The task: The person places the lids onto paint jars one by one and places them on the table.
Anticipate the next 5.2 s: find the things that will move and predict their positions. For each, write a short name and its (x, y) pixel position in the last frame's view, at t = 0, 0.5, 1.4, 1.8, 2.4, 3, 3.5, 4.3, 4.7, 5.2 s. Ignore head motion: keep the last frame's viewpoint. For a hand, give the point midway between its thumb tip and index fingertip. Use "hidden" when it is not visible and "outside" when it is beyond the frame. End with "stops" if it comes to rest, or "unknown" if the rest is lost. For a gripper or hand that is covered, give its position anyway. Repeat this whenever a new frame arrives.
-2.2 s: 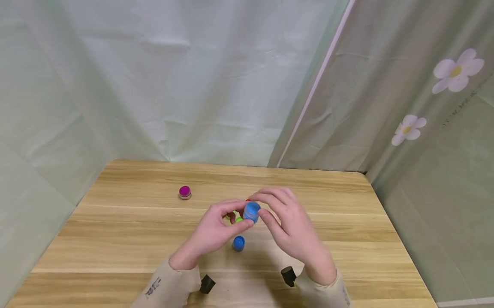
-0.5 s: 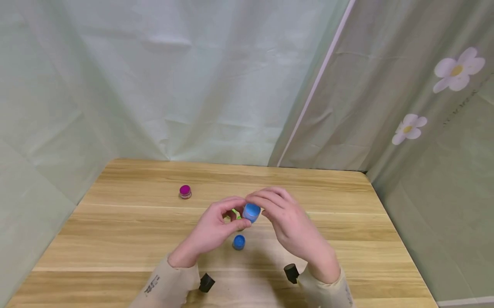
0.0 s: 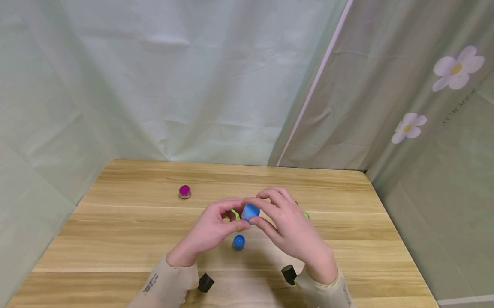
right hand: (239, 212) (241, 204) (238, 212) (238, 213) (239, 216) (246, 203) (247, 203) (241, 209) (238, 217) (240, 219)

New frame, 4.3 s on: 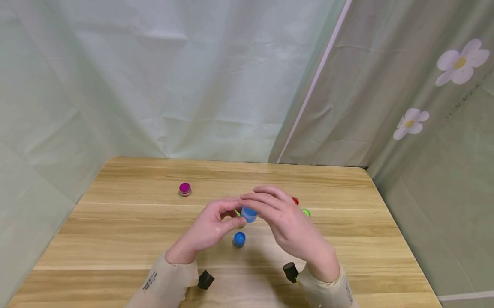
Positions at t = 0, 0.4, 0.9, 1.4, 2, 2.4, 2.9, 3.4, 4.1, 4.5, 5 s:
light blue paint jar: (249, 216) (249, 217) (252, 216) (249, 214) (248, 219) (247, 221) (244, 216) (236, 206) (197, 184) (195, 188) (195, 191)
light blue jar lid: (249, 210) (252, 213) (256, 212) (250, 208) (248, 215) (247, 218) (245, 212) (235, 202) (197, 180) (195, 185) (195, 189)
left hand: (244, 215) (245, 217) (247, 216) (243, 212) (243, 216) (244, 217) (242, 212) (232, 205) (190, 182) (190, 187) (190, 190)
right hand: (241, 207) (239, 215) (240, 217) (240, 206) (235, 213) (235, 217) (235, 210) (233, 212) (254, 215) (262, 219) (263, 223)

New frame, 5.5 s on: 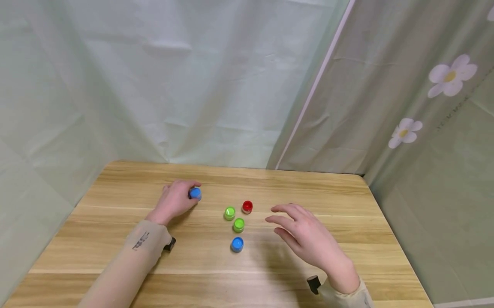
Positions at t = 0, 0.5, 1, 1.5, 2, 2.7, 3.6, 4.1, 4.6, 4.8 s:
lime green paint jar: (229, 213) (229, 213) (229, 213) (229, 213) (229, 213) (229, 212) (231, 195) (226, 190) stops
left hand: (191, 192) (191, 193) (197, 190) (219, 211) (222, 213) (223, 215) (224, 196) (220, 193) stops
right hand: (263, 226) (265, 226) (272, 222) (287, 218) (299, 223) (300, 228) (299, 234) (295, 238) (296, 239) (298, 235)

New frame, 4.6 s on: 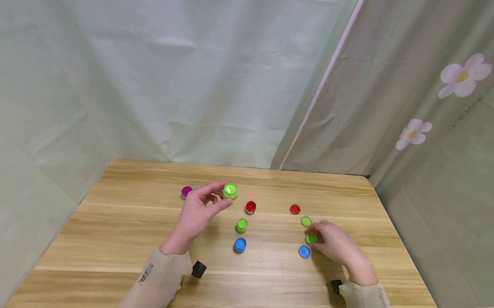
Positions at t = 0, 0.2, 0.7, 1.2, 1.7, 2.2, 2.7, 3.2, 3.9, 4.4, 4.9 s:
lime green paint jar: (230, 191) (231, 190) (233, 193) (233, 193) (235, 195) (241, 199) (252, 208) (252, 212) (253, 214) stops
lime green jar lid: (311, 238) (312, 235) (319, 227) (311, 216) (300, 205) (277, 196) (267, 201) (259, 206) (259, 208) (258, 211) (260, 213)
left hand: (222, 193) (223, 194) (225, 195) (225, 195) (227, 195) (235, 200) (245, 209) (246, 210) (248, 213) (248, 216) (249, 217)
right hand: (299, 241) (302, 237) (307, 228) (297, 215) (289, 205) (262, 195) (255, 201) (247, 208) (246, 211) (245, 214) (247, 219)

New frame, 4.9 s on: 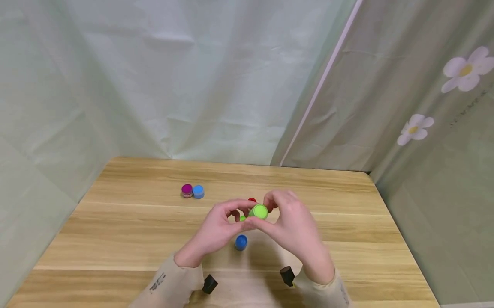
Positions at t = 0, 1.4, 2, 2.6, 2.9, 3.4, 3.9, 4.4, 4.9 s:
right hand: (248, 217) (246, 211) (249, 203) (246, 210) (251, 209) (247, 210) (245, 212) (247, 220) (246, 211)

